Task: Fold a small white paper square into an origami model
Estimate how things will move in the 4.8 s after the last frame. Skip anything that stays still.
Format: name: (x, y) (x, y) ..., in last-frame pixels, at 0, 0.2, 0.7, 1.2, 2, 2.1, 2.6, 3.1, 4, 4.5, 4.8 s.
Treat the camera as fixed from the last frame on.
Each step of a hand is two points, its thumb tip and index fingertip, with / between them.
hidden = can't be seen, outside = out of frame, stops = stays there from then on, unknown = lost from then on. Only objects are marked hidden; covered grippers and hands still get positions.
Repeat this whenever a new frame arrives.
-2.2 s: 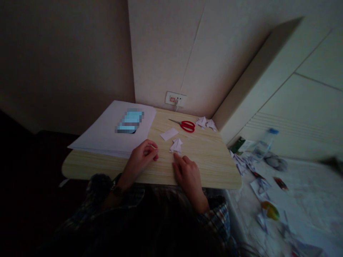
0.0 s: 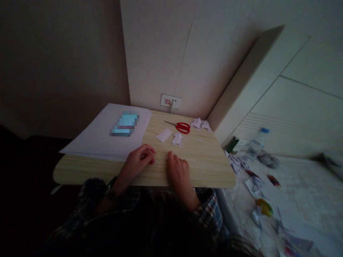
white folded origami frog: (177, 140) (177, 140) (177, 138) (177, 136) (161, 145) stops
right hand: (171, 162)/(168, 157) (172, 157)/(174, 146) (175, 151)/(177, 143) (177, 148)/(180, 138) (162, 156)/(162, 155) (164, 154)/(166, 150) (158, 156)/(160, 156) (159, 156)/(159, 157) (160, 157)/(161, 158) stops

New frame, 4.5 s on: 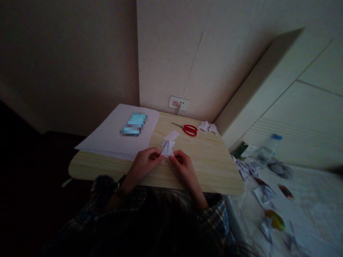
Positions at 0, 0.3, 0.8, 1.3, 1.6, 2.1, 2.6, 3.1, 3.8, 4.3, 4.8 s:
white folded origami frog: (168, 148) (168, 149) (170, 151) (168, 155) (169, 153) (168, 155) (170, 157) (170, 157) (171, 156) (171, 156) (168, 153)
left hand: (165, 156)/(161, 159) (166, 157)/(162, 159) (163, 154)/(162, 153) (163, 153)/(162, 151) (165, 156)/(163, 151) (163, 156)/(160, 150) (167, 159)/(165, 152) (165, 160)/(166, 151) (167, 159)/(167, 150) (167, 159)/(166, 154) (164, 154)/(160, 150)

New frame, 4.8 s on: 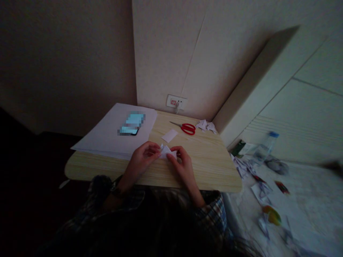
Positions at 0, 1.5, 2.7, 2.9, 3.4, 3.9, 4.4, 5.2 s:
left hand: (162, 153)/(159, 149) (163, 153)/(163, 156) (160, 152)/(159, 151) (160, 152)/(159, 152) (160, 153)/(160, 152) (161, 154)/(160, 153) (160, 151)/(159, 149) (167, 156)/(162, 155)
right hand: (168, 154)/(170, 152) (165, 156)/(168, 156) (173, 165)/(168, 155) (172, 167)/(168, 155) (171, 169)/(167, 159) (170, 166)/(167, 161) (170, 157)/(167, 157) (166, 160)/(164, 159)

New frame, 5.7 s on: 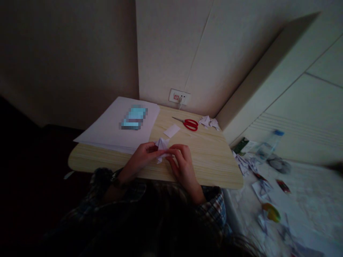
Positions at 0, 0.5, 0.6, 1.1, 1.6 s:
left hand: (167, 151)/(164, 150) (167, 152)/(165, 151) (167, 153)/(166, 150) (168, 154)/(165, 151) (167, 154)/(162, 144)

